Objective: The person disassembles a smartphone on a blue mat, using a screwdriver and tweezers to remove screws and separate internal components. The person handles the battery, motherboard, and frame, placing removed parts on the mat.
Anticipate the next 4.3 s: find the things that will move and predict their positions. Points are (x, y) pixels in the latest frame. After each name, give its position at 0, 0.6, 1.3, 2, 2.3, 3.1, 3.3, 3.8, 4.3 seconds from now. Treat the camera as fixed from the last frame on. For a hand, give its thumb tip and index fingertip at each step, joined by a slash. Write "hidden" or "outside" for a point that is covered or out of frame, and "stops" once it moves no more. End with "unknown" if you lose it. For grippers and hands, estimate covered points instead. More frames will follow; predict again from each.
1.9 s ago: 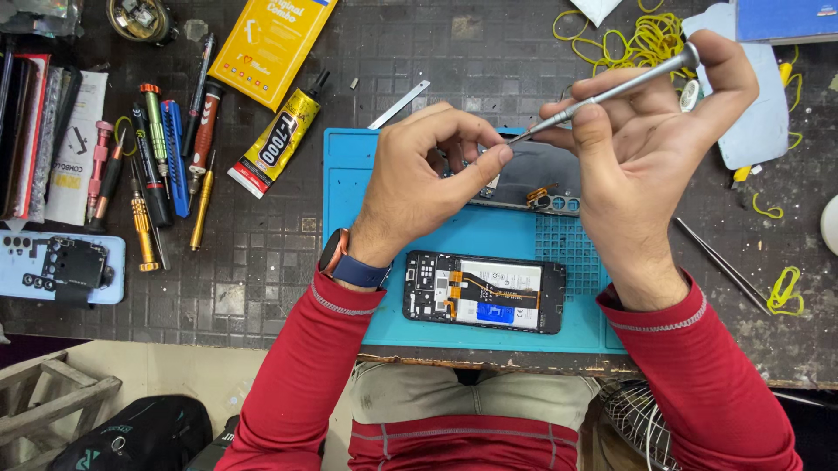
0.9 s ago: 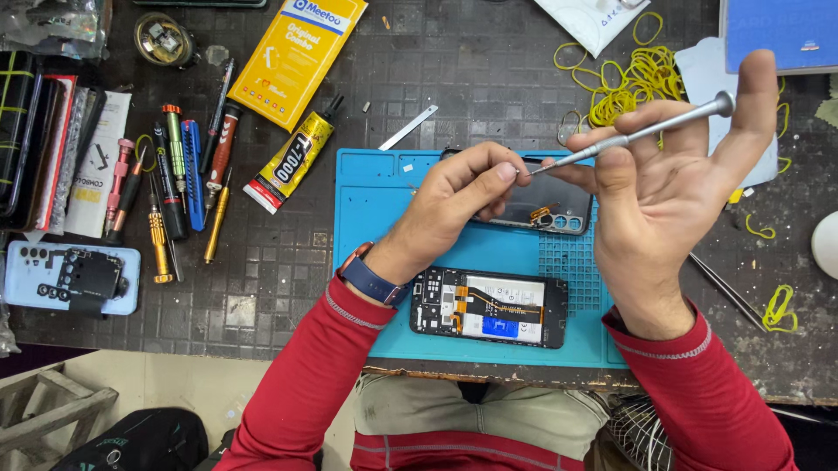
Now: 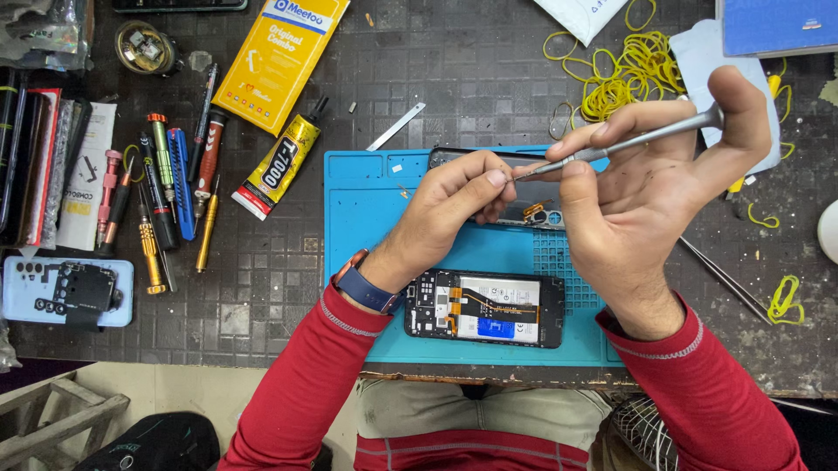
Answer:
silver precision screwdriver: (618, 147) (618, 149) (711, 244) (632, 333) (623, 334) (610, 336) stops
left hand: (496, 174)/(511, 194) (495, 173)/(518, 187) (548, 227)/(547, 220) (548, 242)/(548, 232) stops
right hand: (574, 153)/(708, 104) (580, 160)/(714, 107) (644, 246)/(800, 233) (597, 327)/(684, 331) (591, 328)/(676, 338) (594, 334)/(641, 329) (584, 337)/(634, 335) (578, 332)/(631, 330) (574, 338)/(643, 335)

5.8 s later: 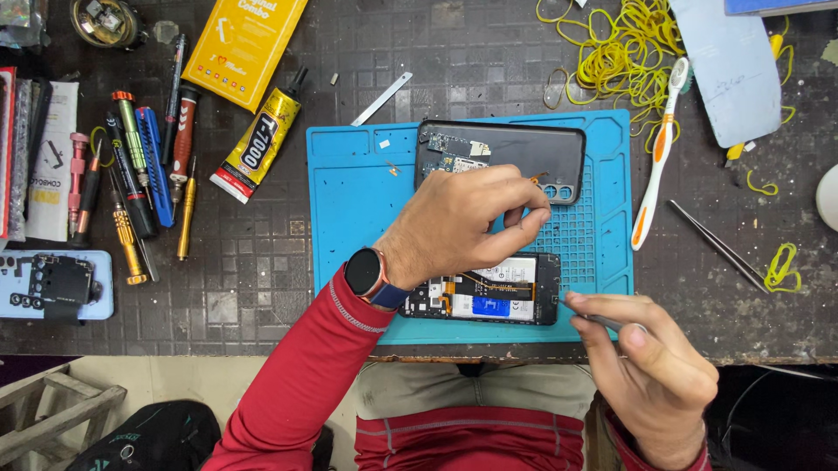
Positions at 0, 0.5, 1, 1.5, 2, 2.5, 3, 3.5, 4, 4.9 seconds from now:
silver precision screwdriver: (602, 321) (602, 317) (604, 309) (605, 318) (609, 323) (609, 332) (650, 316) (621, 56) (511, 139) (532, 135)
left hand: (538, 220)/(536, 210) (540, 220)/(538, 210) (539, 216)/(538, 203) (405, 75)/(411, 79) (542, 275)/(539, 247) (525, 283)/(536, 260) (516, 226)/(522, 220) (395, 89)/(414, 86) (345, 83)/(378, 87) (124, 96)/(126, 101)
right hand: (575, 322)/(628, 311) (582, 318)/(621, 304) (571, 307)/(647, 292) (578, 313)/(643, 307) (581, 312)/(650, 331) (578, 317)/(654, 346) (623, 302)/(720, 330) (624, 91)/(633, 48) (489, 184)/(502, 128) (500, 154)/(513, 137)

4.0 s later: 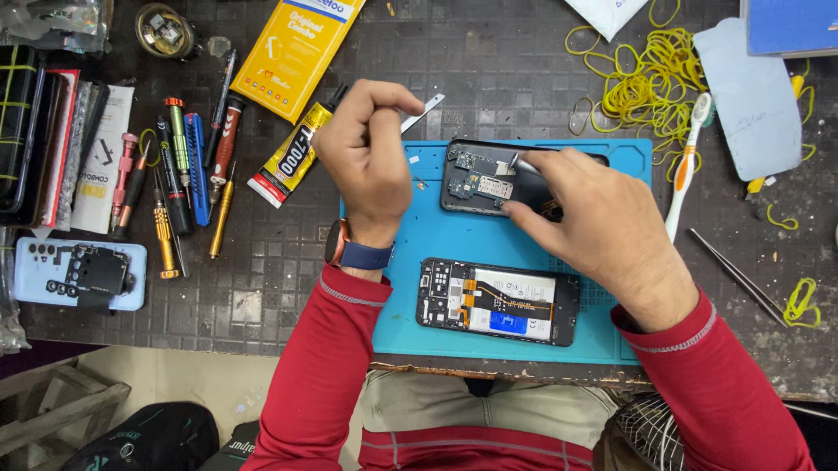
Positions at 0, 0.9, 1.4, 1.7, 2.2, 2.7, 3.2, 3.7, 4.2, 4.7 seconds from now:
silver precision screwdriver: (534, 167) (555, 164) (681, 85) (717, 92) (715, 85) (691, 86) (735, 73) (696, 99) (647, 117) (628, 126)
phone motherboard: (481, 177) (492, 169) (600, 96) (671, 50) (658, 50) (622, 74) (668, 47) (626, 72) (587, 100) (562, 122)
left hand: (382, 106)/(413, 112) (175, 106)/(178, 111) (187, 103)/(192, 105) (201, 96)/(208, 103) (221, 82)/(228, 87) (266, 77)/(276, 78) (291, 79)/(305, 76) (298, 72)/(317, 75) (317, 76)/(337, 81) (380, 81)/(387, 66)
right hand: (511, 208)/(527, 156) (522, 180)/(535, 165) (650, 86)/(649, 105) (713, 67)/(706, 87) (701, 70)/(702, 85) (666, 86)/(683, 99) (715, 65)/(721, 79) (678, 105)/(688, 97) (621, 110)/(637, 100) (599, 127)/(622, 97)

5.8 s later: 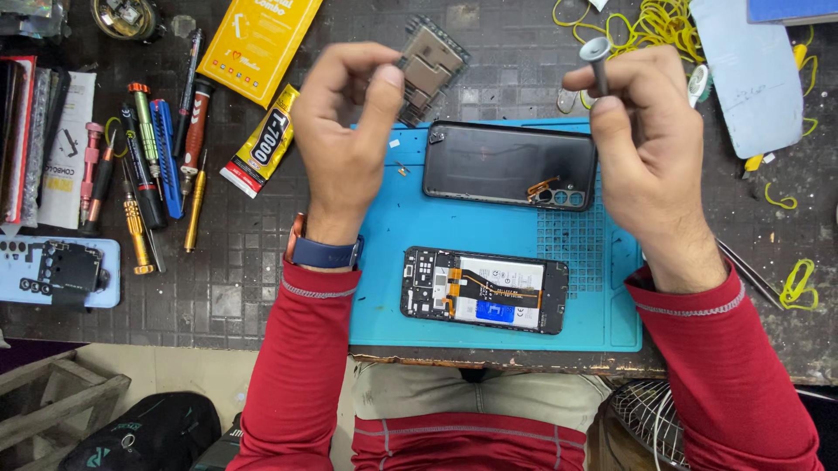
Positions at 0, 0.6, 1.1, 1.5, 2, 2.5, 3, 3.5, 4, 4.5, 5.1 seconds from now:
silver precision screwdriver: (601, 79) (534, 146) (525, 152) (622, 98) (690, 236) (661, 277) (662, 278) (663, 279) (662, 287) (649, 309) (604, 319)
phone motherboard: (424, 71) (392, 96) (397, 100) (399, 97) (405, 97) stops
left hand: (395, 72)/(395, 63) (385, 83)/(380, 85) (388, 88)/(381, 92) (395, 93)/(381, 87) (404, 98)/(381, 82) stops
right hand: (603, 103)/(583, 90) (529, 153)/(526, 135) (517, 158)/(515, 145) (628, 99)/(675, 63) (657, 242)/(778, 198) (632, 283)/(740, 244) (629, 283)/(736, 247) (631, 280)/(741, 247) (628, 289)/(746, 263) (609, 299)/(726, 303) (579, 311)/(632, 321)

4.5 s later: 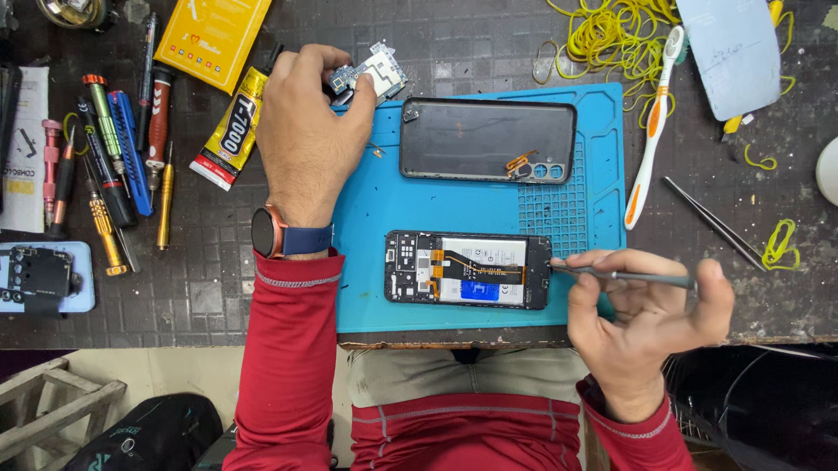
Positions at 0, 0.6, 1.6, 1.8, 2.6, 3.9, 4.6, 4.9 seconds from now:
silver precision screwdriver: (622, 276) (577, 289) (584, 282) (584, 276) (584, 283) (583, 272) (582, 269) (580, 199)
left hand: (366, 79)/(341, 62) (365, 78)/(340, 62) (322, 75)/(338, 61) (319, 75)/(336, 60) (319, 77)/(336, 62) (323, 75)/(338, 60) (322, 68)/(330, 49) (323, 68)/(334, 51)
right hand: (584, 270)/(695, 264) (555, 284)/(601, 289) (562, 276)/(627, 270) (568, 282)/(625, 258) (567, 281)/(629, 271) (559, 275)/(620, 258) (571, 272)/(623, 240) (547, 211)/(574, 158)

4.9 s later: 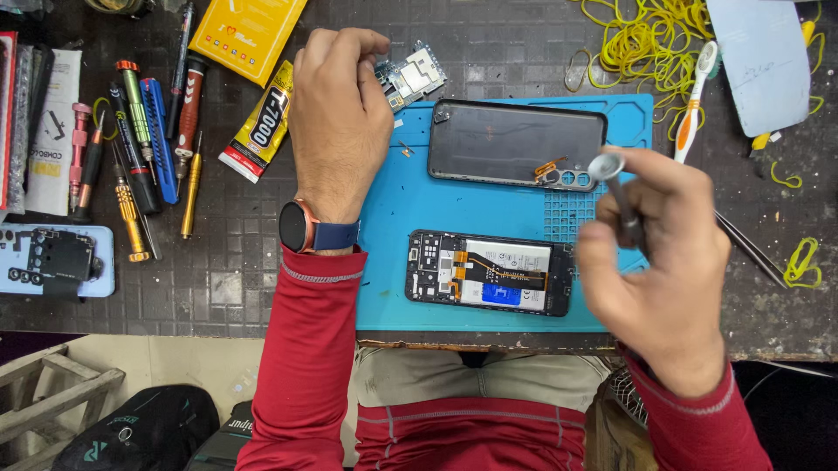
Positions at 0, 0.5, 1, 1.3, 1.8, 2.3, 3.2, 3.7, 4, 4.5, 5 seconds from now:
silver precision screwdriver: (622, 207) (463, 104) (459, 114) (481, 113) (536, 86) (536, 92) (570, 59) (644, 3) outside (671, 26) (652, 28)
phone motherboard: (410, 76) (409, 67) (409, 72) (402, 54) stops
left hand: (364, 63)/(376, 46) (353, 54)/(364, 34) (358, 61)/(368, 38) (362, 63)/(372, 39) (458, 77)/(462, 68) (483, 99)/(492, 94) (469, 88)/(490, 102) (484, 103)/(503, 121) (490, 110)/(510, 127) (491, 106)/(511, 131) (485, 105)/(506, 129)
right hand: (586, 217)/(621, 166) (447, 118)/(446, 92) (455, 129)/(467, 121) (477, 124)/(487, 118) (510, 96)/(529, 82) (502, 96)/(528, 76) (577, 59)/(558, 49) (581, 48)/outside (584, 43)/outside (556, 79)/outside (544, 80)/outside

